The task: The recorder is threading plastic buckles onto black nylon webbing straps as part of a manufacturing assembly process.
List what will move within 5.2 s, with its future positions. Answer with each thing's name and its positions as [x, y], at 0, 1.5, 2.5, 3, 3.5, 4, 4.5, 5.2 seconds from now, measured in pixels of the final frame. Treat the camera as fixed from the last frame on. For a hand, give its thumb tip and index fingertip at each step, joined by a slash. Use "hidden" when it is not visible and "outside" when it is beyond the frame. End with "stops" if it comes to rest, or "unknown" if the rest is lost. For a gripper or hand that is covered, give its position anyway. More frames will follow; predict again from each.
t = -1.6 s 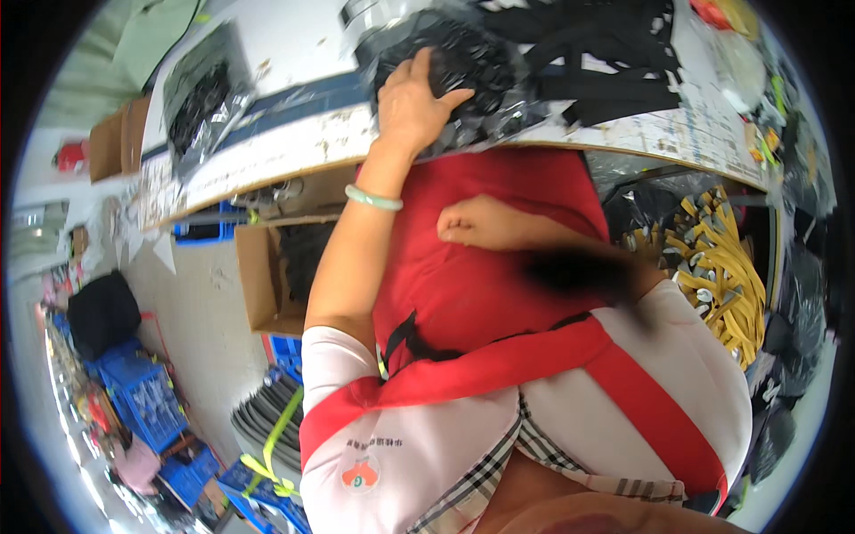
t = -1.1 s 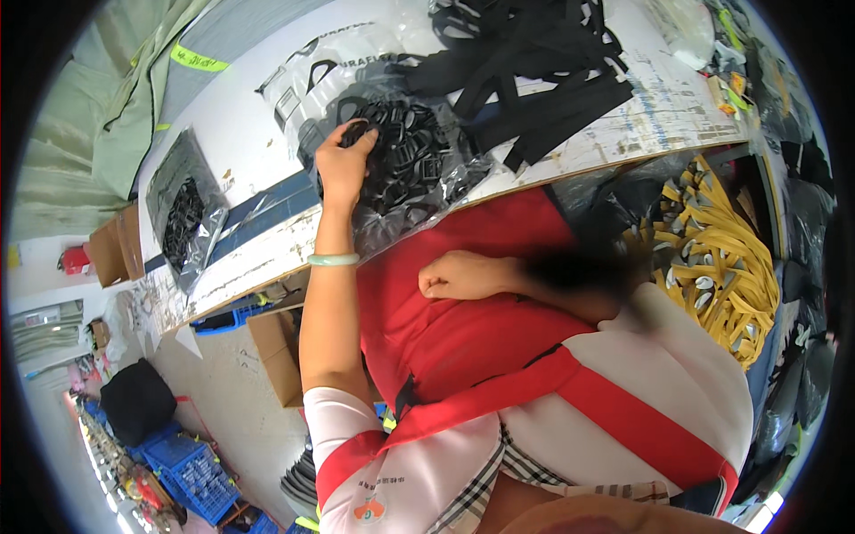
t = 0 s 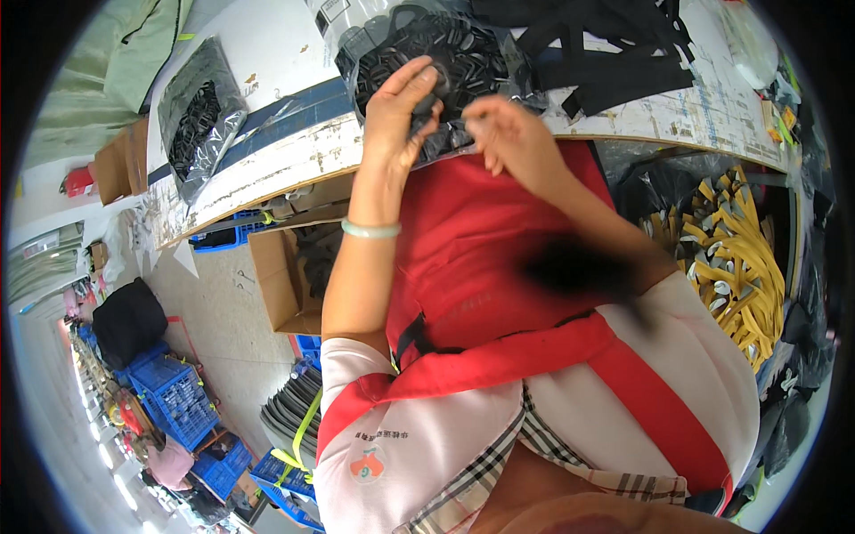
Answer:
handful of black plastic buckles: [427, 96] [443, 239] [492, 239] [497, 241] [474, 226] [453, 210] [447, 217] [451, 236]
black webbing strap: hidden hidden hidden hidden hidden [587, 115] [524, 220] [495, 207]
black plastic buckle: hidden [471, 207] [510, 234] [527, 247] [504, 223] [491, 199] [477, 191] [475, 195]
left hand: [431, 75]/[431, 64] [433, 198]/[453, 206] [514, 241]/[519, 238] [524, 257]/[530, 244] [504, 226]/[504, 226] [486, 201]/[487, 200] [478, 201]/[476, 190] [445, 194]/[469, 199]
right hand: [470, 133]/[463, 128] [484, 203]/[476, 206] [509, 201]/[499, 203] [524, 226]/[507, 219] [549, 167]/[546, 151] [592, 132]/[587, 119] [505, 198]/[500, 211] [489, 201]/[482, 193]

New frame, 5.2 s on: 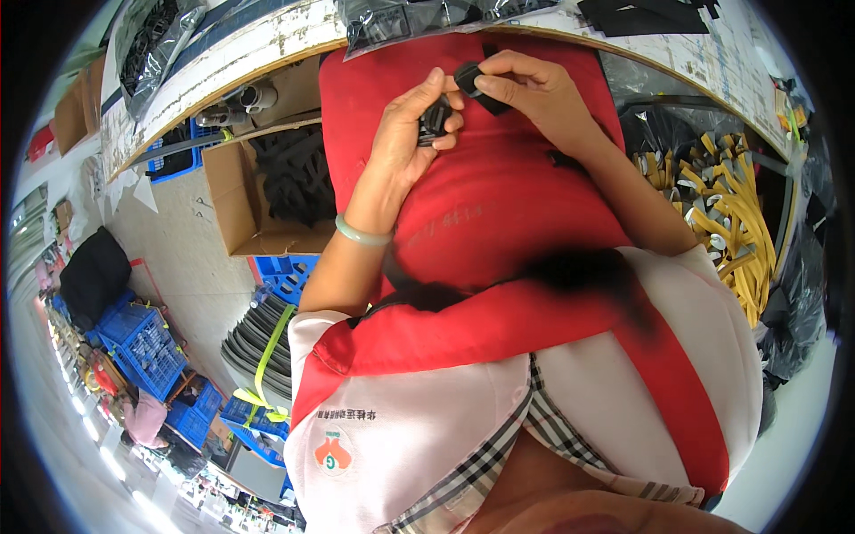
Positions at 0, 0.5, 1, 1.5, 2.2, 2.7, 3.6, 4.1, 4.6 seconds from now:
handful of black plastic buckles: [433, 123] [432, 114] [439, 119] [436, 121] [310, 213] [354, 182] [393, 159] [410, 153] [418, 117]
black webbing strap: [489, 93] [463, 79] [476, 97] [469, 97] [348, 164] hidden hidden hidden hidden
black webbing strap: hidden hidden hidden hidden hidden hidden hidden [615, 22] [505, 122]
black plastic buckle: [466, 77] [459, 75] [469, 84] [468, 86] [343, 184] hidden hidden hidden hidden
black plastic buckle: hidden hidden hidden hidden hidden hidden [395, 115] [421, 104] [446, 87]
left hand: [429, 74]/[457, 84] [457, 90]/[459, 84] [466, 95]/[466, 87] [460, 96]/[457, 82] [325, 195]/[327, 181] [387, 176]/[354, 121] [379, 120]/[413, 124] [406, 109]/[426, 108] [448, 101]/[449, 91]
right hand: [483, 83]/[475, 76] [484, 90]/[482, 85] [490, 100]/[491, 90] [481, 83]/[475, 65] [356, 129]/[359, 136] [372, 166]/[374, 163] [566, 44]/[566, 22] [617, 34]/[619, 27] [479, 87]/[482, 102]

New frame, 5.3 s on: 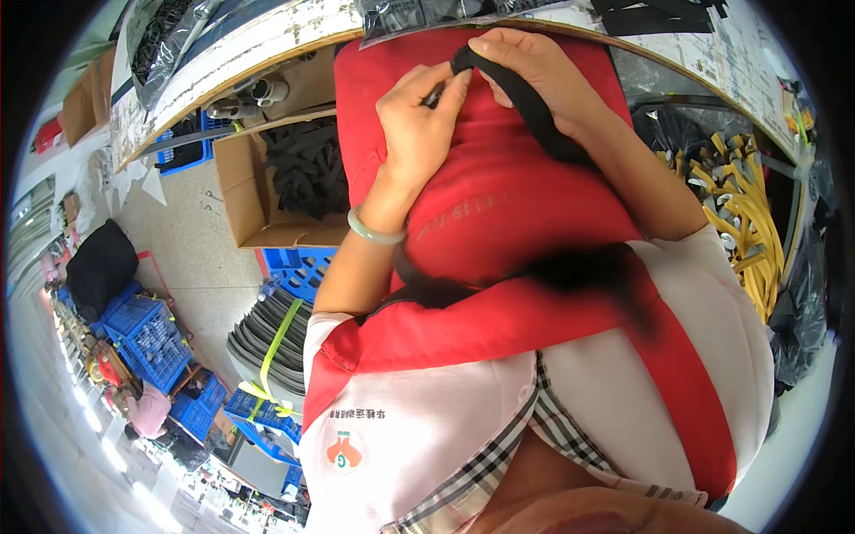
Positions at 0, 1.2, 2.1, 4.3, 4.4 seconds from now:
handful of black plastic buckles: [433, 96] [407, 107] [394, 108] [459, 103] [461, 100]
black webbing strap: [526, 101] [493, 92] [442, 109] hidden hidden
black webbing strap: hidden hidden hidden [641, 19] [616, 16]
black plastic buckle: [461, 61] [433, 59] [437, 86] hidden hidden
left hand: [462, 82]/[457, 70] [425, 70]/[429, 74] [423, 90]/[424, 83] [470, 69]/[482, 76] [475, 65]/[486, 69]
right hand: [478, 47]/[470, 60] [449, 53]/[436, 55] [448, 75]/[445, 87] [623, 35]/[620, 21] [605, 33]/[601, 20]

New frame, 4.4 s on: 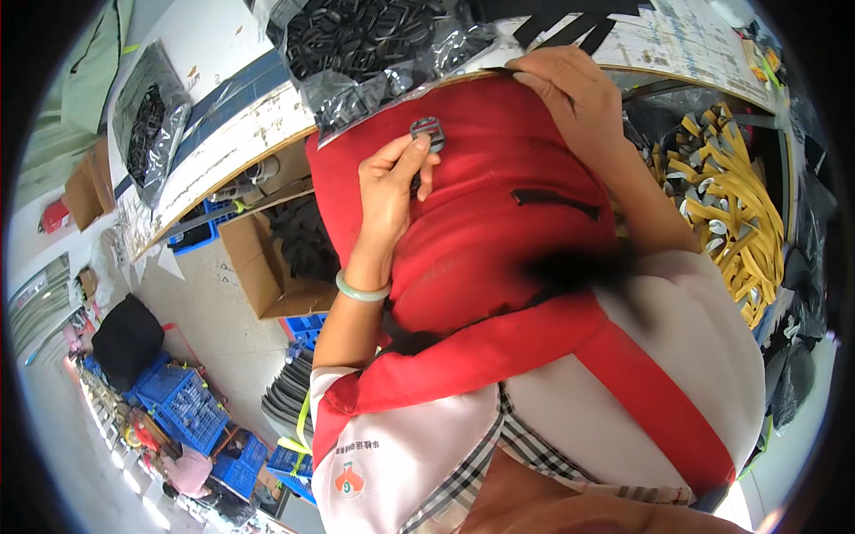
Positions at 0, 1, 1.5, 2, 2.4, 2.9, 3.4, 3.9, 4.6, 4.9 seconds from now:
handful of black plastic buckles: [415, 178] [400, 184] [392, 187] [377, 182] [365, 206] [281, 281] [370, 183] [366, 188] [377, 190] [377, 195]
black webbing strap: [534, 53] [460, 156] [423, 152] [428, 170] [410, 190] [252, 231] hidden hidden hidden hidden
black webbing strap: hidden hidden hidden hidden hidden [574, 38] [470, 180] [445, 176] stops
black plastic buckle: [427, 135] [414, 139] [395, 140] [413, 154] [404, 178] hidden hidden hidden hidden hidden
black plastic buckle: hidden hidden hidden hidden hidden hidden [391, 156] [373, 156] [383, 158] [383, 155]
left hand: [419, 141]/[432, 141] [413, 154]/[412, 140] [389, 146]/[396, 138] [405, 162]/[408, 149] [390, 196]/[397, 186] [258, 262]/[256, 248] [394, 167]/[392, 161] [390, 168]/[395, 166] [396, 167]/[389, 156] [392, 168]/[388, 159]
right hand: [528, 76]/[521, 63] [433, 124]/[422, 132] [433, 150]/[429, 142] [425, 153]/[428, 142] [417, 160]/[423, 171] [561, 68]/[558, 49] [424, 154]/[422, 153] [396, 157]/[404, 167] [395, 144]/[401, 159] [391, 146]/[394, 154]

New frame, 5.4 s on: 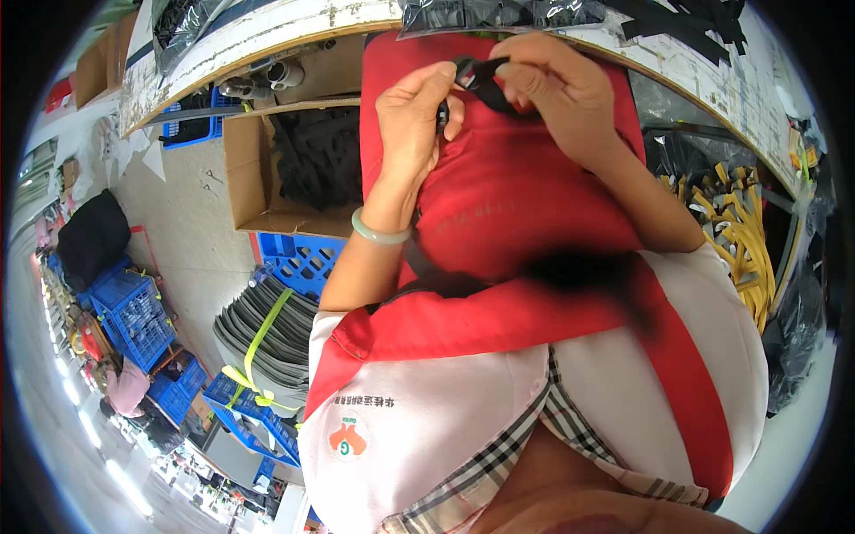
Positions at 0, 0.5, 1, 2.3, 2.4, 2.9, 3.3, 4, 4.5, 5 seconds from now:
handful of black plastic buckles: [442, 115] [418, 100] hidden [435, 106] [444, 109] [442, 109] [442, 110] [452, 113] [459, 115] hidden
black webbing strap: [492, 91] [480, 94] [468, 108] hidden hidden hidden hidden hidden hidden hidden
black webbing strap: hidden hidden hidden [657, 8] [615, 35] [526, 90] [524, 110] [524, 110] [505, 83] [501, 94]
black plastic buckle: [466, 73] [463, 74] [467, 97] hidden hidden hidden hidden hidden hidden hidden
black plastic buckle: hidden hidden hidden [443, 76] [459, 84] [481, 86] [477, 79] [481, 76] [493, 69] [492, 76]
left hand: [447, 73]/[460, 71] [451, 77]/[455, 66] [449, 97]/[454, 88] [438, 75]/[454, 81] [446, 74]/[459, 72] [483, 98]/[487, 107] [476, 93]/[474, 84] [482, 97]/[479, 88] [476, 70]/[489, 77] [482, 83]/[486, 76]
right hand: [499, 73]/[492, 61] [485, 90]/[492, 78] [476, 85]/[473, 101] [663, 5]/outside [600, 46]/[597, 24] [504, 73]/[499, 76] [501, 74]/[500, 92] [500, 68]/[489, 79] [511, 84]/[503, 71] [510, 92]/[512, 74]

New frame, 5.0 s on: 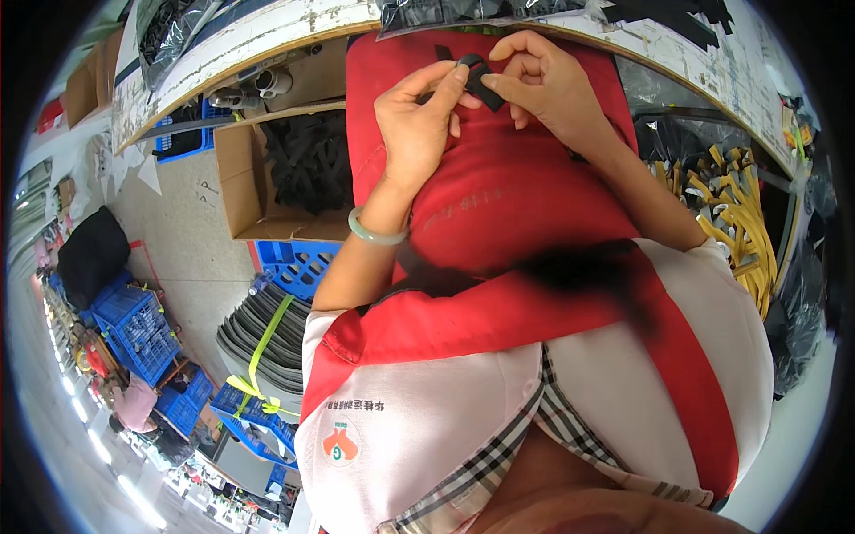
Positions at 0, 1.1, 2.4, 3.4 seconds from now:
black webbing strap: hidden outside [490, 94] [464, 76]
left hand: [462, 76]/[466, 69] [318, 144]/[314, 126] [439, 78]/[441, 70] [427, 75]/[440, 70]
right hand: [490, 82]/[493, 64] outside [458, 46]/[457, 77] [462, 77]/[456, 69]

